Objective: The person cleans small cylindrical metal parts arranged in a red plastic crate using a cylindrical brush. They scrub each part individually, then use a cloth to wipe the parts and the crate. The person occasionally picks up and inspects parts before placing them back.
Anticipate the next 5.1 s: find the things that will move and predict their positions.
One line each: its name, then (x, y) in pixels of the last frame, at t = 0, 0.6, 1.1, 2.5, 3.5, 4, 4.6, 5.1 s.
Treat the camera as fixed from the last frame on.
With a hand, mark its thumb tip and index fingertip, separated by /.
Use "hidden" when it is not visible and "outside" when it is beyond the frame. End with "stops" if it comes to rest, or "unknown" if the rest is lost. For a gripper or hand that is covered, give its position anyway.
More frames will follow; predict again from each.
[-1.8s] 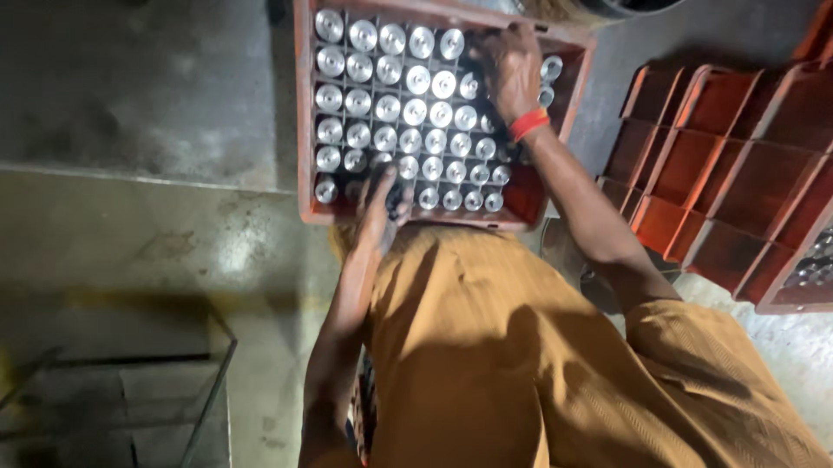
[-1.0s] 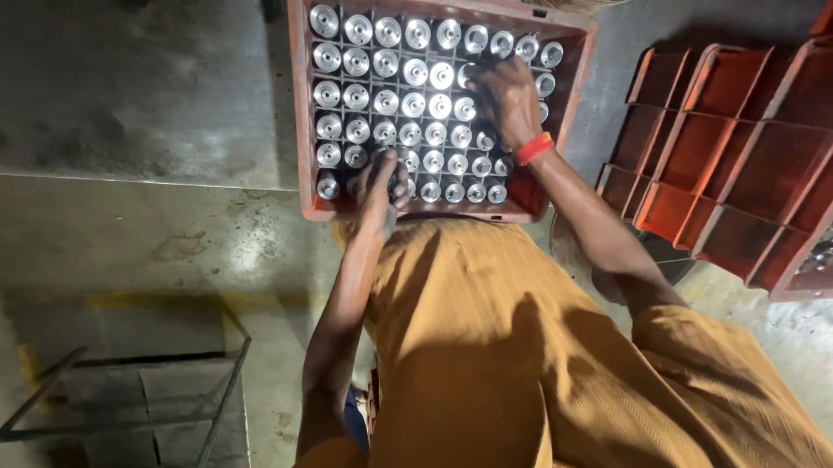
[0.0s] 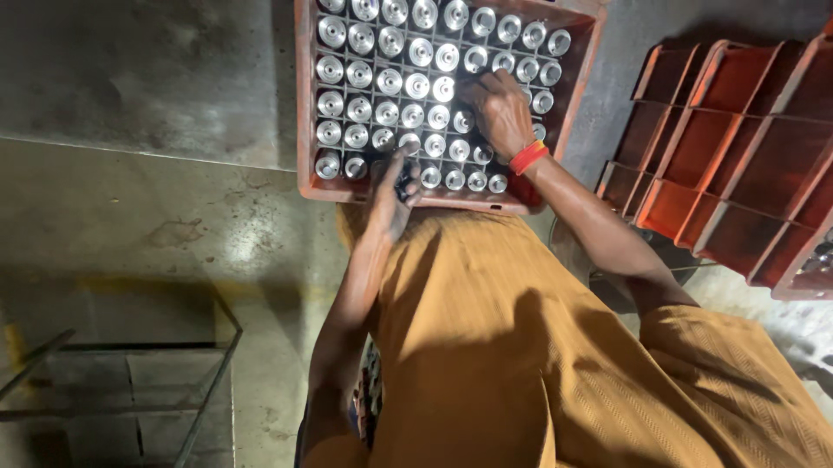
handful of small black parts: (404, 181) (428, 176) (406, 191) (407, 191) (413, 194) (393, 174) (390, 166) (411, 164)
left hand: (397, 156)/(410, 152) (435, 156)/(442, 141) (408, 166)/(414, 160) (411, 162)/(422, 158) (413, 162)/(427, 162) (394, 149)/(407, 146) (382, 139)/(390, 144) (415, 148)/(418, 125)
right hand: (479, 104)/(469, 96) (444, 167)/(437, 150) (472, 137)/(458, 120) (441, 170)/(440, 155) (434, 180)/(432, 166) (444, 131)/(444, 120) (465, 112)/(455, 99) (421, 151)/(414, 136)

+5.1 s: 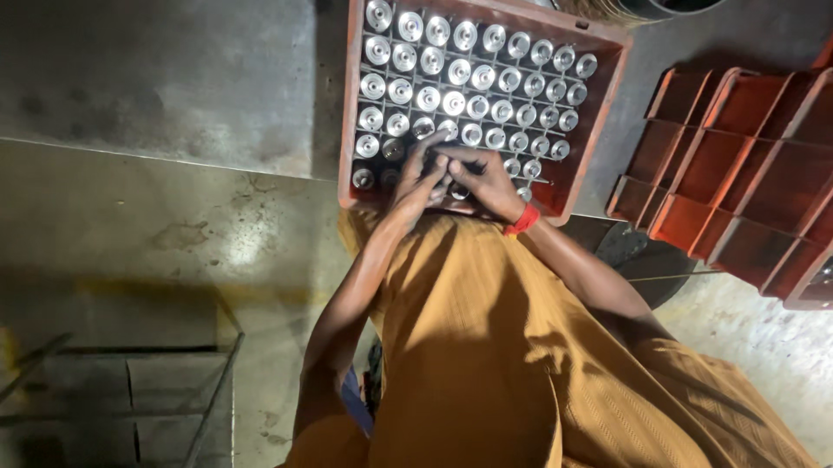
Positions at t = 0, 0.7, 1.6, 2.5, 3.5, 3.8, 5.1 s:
handful of small black parts: (436, 175) (404, 175) (408, 170) hidden (365, 165) (371, 175) (362, 184)
left hand: (441, 160)/(443, 138) (402, 142)/(418, 144) (404, 141)/(417, 145) (438, 148)/(454, 140) (385, 153)/(375, 147) (381, 161)/(379, 162) (340, 154)/(367, 147)
right hand: (448, 163)/(440, 149) (479, 89)/(486, 69) (496, 48)/(487, 33) (481, 120)/(484, 108) (473, 56)/(469, 43) (471, 44)/(459, 34) unknown

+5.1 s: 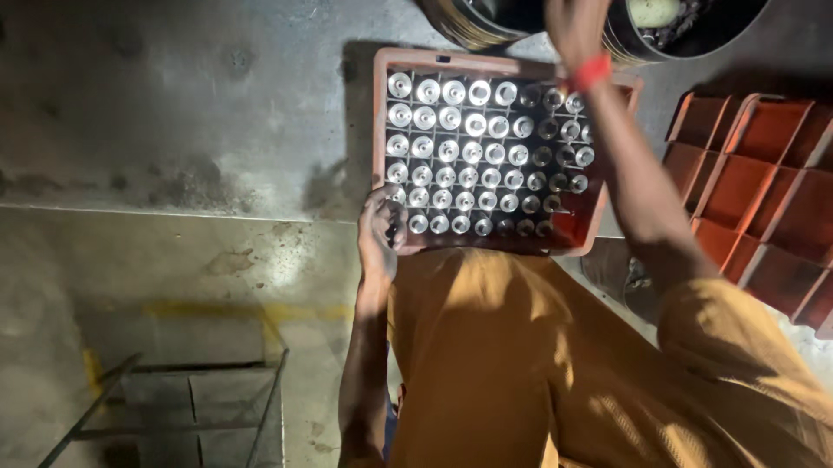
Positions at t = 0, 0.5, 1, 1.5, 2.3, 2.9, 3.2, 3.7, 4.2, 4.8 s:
handful of small black parts: (392, 224) (380, 222) (396, 210) (447, 211) (430, 212) (422, 223) (453, 226) (425, 230) stops
left hand: (370, 200)/(394, 189) (353, 198)/(377, 186) (375, 188)/(395, 179) (443, 182)/(461, 171) (442, 205)/(444, 192) (412, 200)/(428, 200) (447, 207)/(450, 187) (417, 209)/(417, 198) (423, 210)/(433, 205) (422, 212)/(426, 197)

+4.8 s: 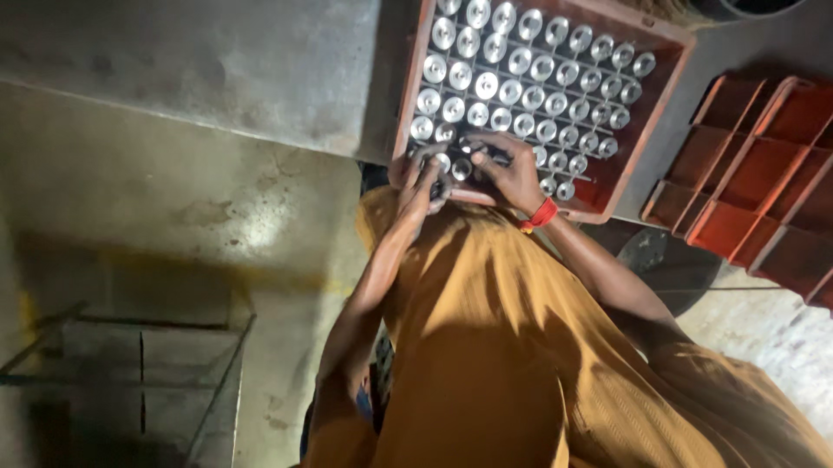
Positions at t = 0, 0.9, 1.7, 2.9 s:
handful of small black parts: (435, 185) (409, 178) (386, 175) (408, 170)
left hand: (437, 161)/(442, 148) (400, 153)/(420, 149) (374, 145)/(395, 137) (422, 149)/(418, 139)
right hand: (472, 154)/(471, 137) (448, 157)/(455, 142) (439, 143)/(430, 130) (450, 143)/(446, 130)

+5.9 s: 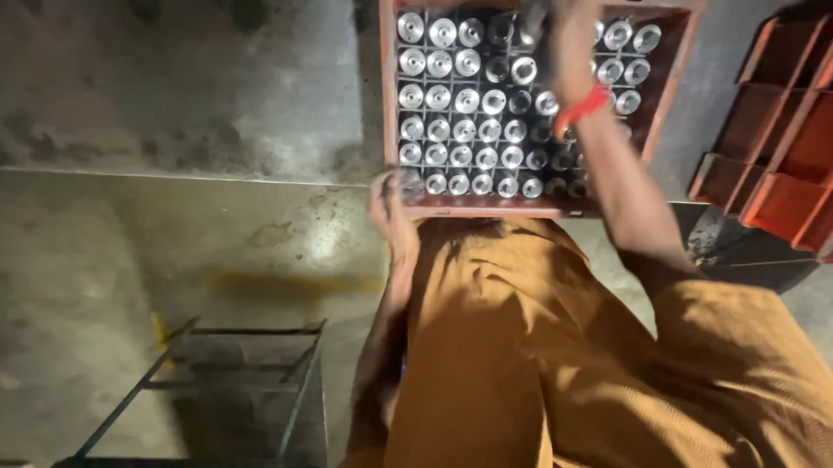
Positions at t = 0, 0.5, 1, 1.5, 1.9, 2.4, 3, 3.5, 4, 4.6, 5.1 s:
handful of small black parts: hidden (467, 173) (438, 168) (448, 161) (459, 158) (451, 152) (439, 168) (457, 159) (449, 165) (451, 159) (444, 159)
left hand: (393, 179)/(398, 171) (455, 145)/(485, 128) (426, 149)/(438, 148) (437, 138)/(450, 139) (455, 136)/(465, 138) (464, 139)/(462, 139) (432, 141)/(436, 142) (452, 137)/(462, 132) (441, 142)/(448, 134) (446, 129)/(460, 113) (434, 128)/(448, 117)
right hand: outside (448, 173)/(454, 159) (488, 139)/(481, 128) (469, 145)/(468, 122) (470, 141)/(470, 132) (483, 133)/(482, 125) (499, 103)/(483, 89) (470, 121)/(466, 102) (496, 76)/(480, 65) (480, 106)/(478, 98) (494, 51)/(493, 28)

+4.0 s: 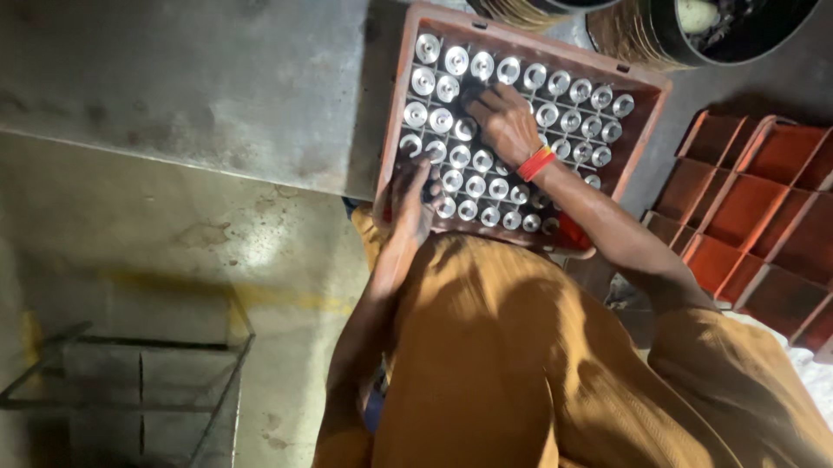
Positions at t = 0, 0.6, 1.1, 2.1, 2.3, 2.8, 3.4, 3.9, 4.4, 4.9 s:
handful of small black parts: (428, 189) (433, 183) (427, 181) (427, 172) (420, 168) (418, 184) (409, 172) (408, 177) stops
left hand: (425, 165)/(431, 159) (433, 154)/(445, 141) (423, 150)/(435, 143) (421, 142)/(438, 136) (439, 152)/(439, 143) (411, 161)/(424, 154) (423, 152)/(426, 145) (401, 146)/(412, 143) (393, 162)/(405, 160) (418, 164)/(422, 148)
right hand: (481, 114)/(469, 102) (468, 138)/(466, 130) (486, 91)/(489, 71) (462, 78)/(457, 47) (450, 141)/(442, 112) (441, 63)/(430, 46) (438, 125)/(438, 113) (429, 107)/(429, 74) (468, 101)/(460, 84) (441, 138)/(440, 112)

